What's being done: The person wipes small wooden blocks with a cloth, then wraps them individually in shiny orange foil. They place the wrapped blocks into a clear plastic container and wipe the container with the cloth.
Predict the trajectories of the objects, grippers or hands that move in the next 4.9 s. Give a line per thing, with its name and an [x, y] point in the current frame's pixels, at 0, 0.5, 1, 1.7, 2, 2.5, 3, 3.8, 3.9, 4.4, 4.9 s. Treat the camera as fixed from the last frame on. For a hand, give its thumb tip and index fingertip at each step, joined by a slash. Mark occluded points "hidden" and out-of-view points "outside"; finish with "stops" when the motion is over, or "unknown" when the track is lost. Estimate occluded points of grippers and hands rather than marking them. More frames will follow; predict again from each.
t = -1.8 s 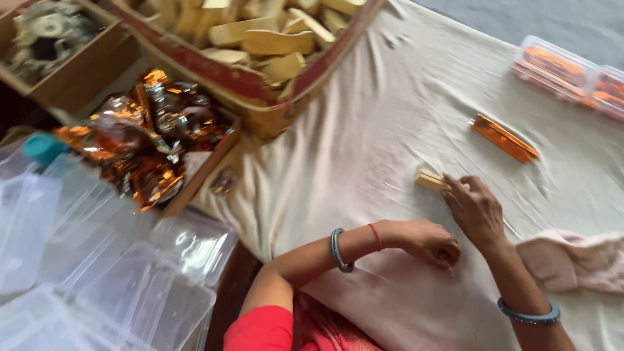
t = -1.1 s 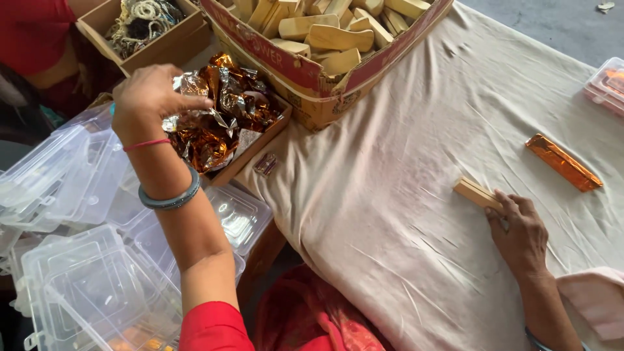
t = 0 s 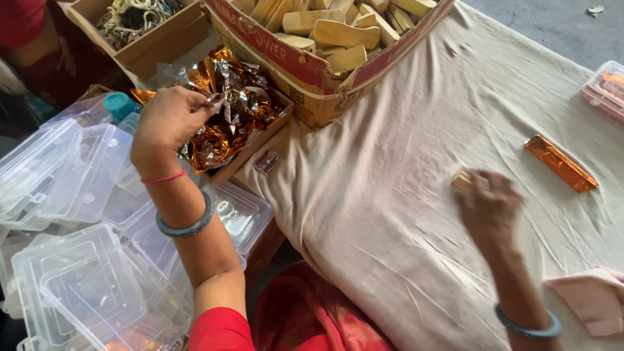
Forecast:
orange and silver foil sheet: hidden [230, 101] [237, 113] [228, 95] [250, 99] [281, 116] [433, 198] [437, 218] [440, 221] [453, 224] [453, 219]
left hand: [217, 110]/[209, 107] [223, 108]/[227, 102] [210, 81]/[205, 71] [224, 90]/[218, 79] [219, 83]/[221, 79] [217, 84]/[220, 81] [206, 78]/[207, 74] [483, 163]/[483, 154] [494, 183]/[491, 173] [484, 208]/[487, 211] [478, 207]/[478, 203]
right hand: [456, 193]/[469, 174] [235, 116]/[228, 95] [262, 136]/[262, 137] [226, 136]/[222, 118] [276, 95]/[272, 95] [331, 116]/[326, 117] [486, 191]/[480, 190] [504, 209]/[502, 208] [507, 210]/[507, 209] [515, 208]/[517, 204] [472, 220]/[514, 191]

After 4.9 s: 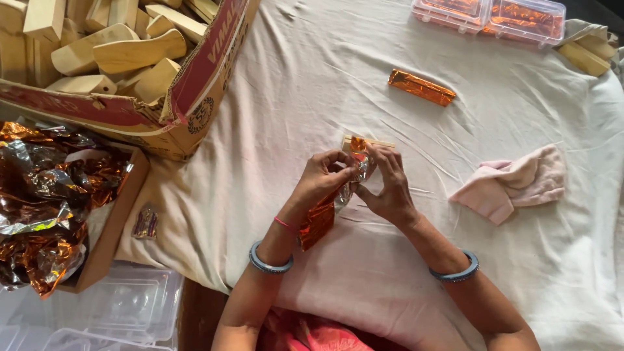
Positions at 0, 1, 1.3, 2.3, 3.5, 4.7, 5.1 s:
orange and silver foil sheet: [337, 193] [334, 174] [337, 183] [341, 168] [373, 158] [390, 178] [387, 166]
left hand: [353, 168]/[353, 163] [306, 149]/[309, 136] [315, 152]/[320, 141] [324, 148]/[327, 145] [378, 139]/[373, 139] [371, 141]/[364, 144] [351, 151]/[348, 140]
right hand: [353, 184]/[368, 144] [377, 168]/[378, 166] [340, 199]/[338, 175] [365, 179]/[362, 163] [391, 165]/[404, 134] [431, 136]/[430, 133] [430, 132]/[432, 126]

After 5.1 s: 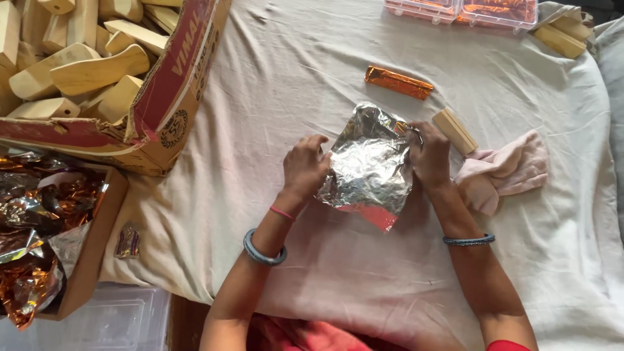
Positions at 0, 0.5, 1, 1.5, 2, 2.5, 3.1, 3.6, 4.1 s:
orange and silver foil sheet: [369, 168] [369, 181] [367, 170] [368, 165] [360, 163] [375, 164] [373, 166] [374, 164] [377, 169]
left hand: [331, 155]/[328, 144] [387, 177]/[394, 166] [400, 177]/[395, 139] [383, 179]/[370, 137] [386, 239]/[398, 220] [391, 157]/[387, 124] [396, 165]/[383, 123] [397, 166]/[388, 126] [397, 167]/[386, 126]
right hand: [409, 131]/[411, 125] [411, 132]/[410, 122] [417, 127]/[424, 113] [377, 152]/[382, 127] [371, 163]/[383, 123] [393, 151]/[401, 119] [378, 130]/[378, 108] [399, 159]/[412, 128] [456, 139]/[469, 129]

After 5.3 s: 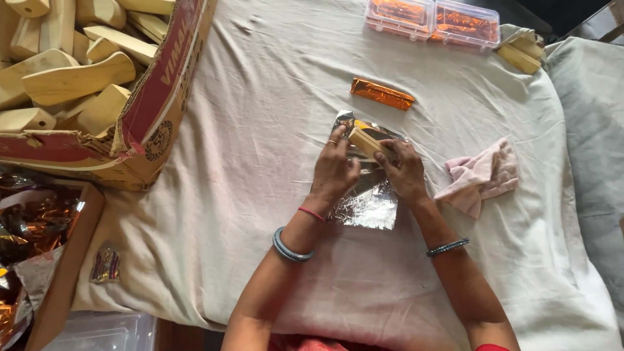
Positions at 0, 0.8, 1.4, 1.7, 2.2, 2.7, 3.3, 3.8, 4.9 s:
small wooden block: [371, 145] [375, 149] [376, 150] [376, 152] [375, 156] [374, 162] hidden hidden hidden
left hand: [359, 160]/[347, 139] [354, 157]/[354, 131] [356, 157]/[355, 132] [353, 156]/[350, 134] [350, 152]/[368, 123] [351, 154]/[356, 149] [337, 145]/[331, 146] [356, 156]/[361, 137] [352, 150]/[354, 128]
right hand: [376, 154]/[382, 143] [403, 139]/[408, 125] [400, 142]/[401, 138] [407, 149]/[401, 147] [405, 156]/[399, 155] [404, 143]/[399, 144] [384, 161]/[389, 151] [386, 162]/[389, 149] [386, 160]/[396, 144]

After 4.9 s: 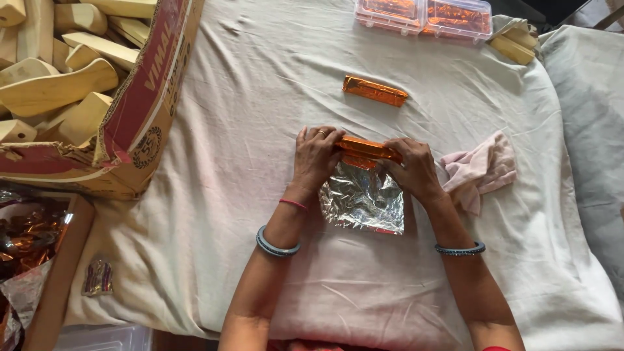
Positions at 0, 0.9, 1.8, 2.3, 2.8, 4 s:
orange and silver foil sheet: [364, 183] [362, 174] [365, 173] [365, 172] [364, 167] [363, 165]
left hand: [343, 153]/[343, 131] [331, 125]/[325, 129] [347, 142]/[352, 128] [336, 140]/[342, 113] [321, 138]/[334, 110] [351, 158]/[348, 137]

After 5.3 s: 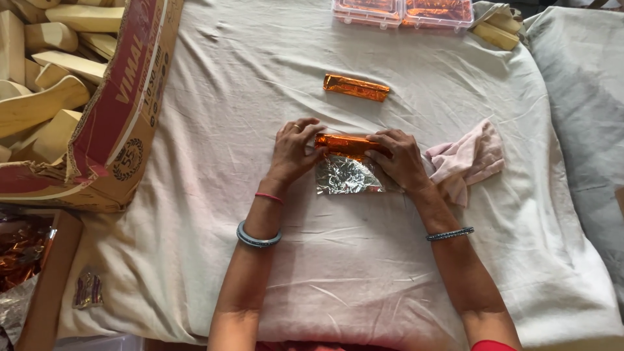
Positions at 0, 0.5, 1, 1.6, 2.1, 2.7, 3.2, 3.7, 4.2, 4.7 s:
left hand: [323, 145]/[319, 132] [345, 147]/[344, 124] [337, 146]/[343, 134] [355, 189]/[351, 180] [357, 192]/[351, 183] [358, 190]/[349, 186] [357, 191]/[349, 186] [355, 191]/[350, 184] [357, 189]/[351, 182] [355, 190]/[350, 177]
right hand: [366, 153]/[369, 138] [366, 153]/[369, 138] [365, 154]/[368, 142] [372, 146]/[371, 136] [373, 154]/[370, 142] [368, 157]/[369, 144] [368, 160]/[373, 145] [368, 166]/[372, 150] [370, 163]/[368, 146] [368, 161]/[367, 144]

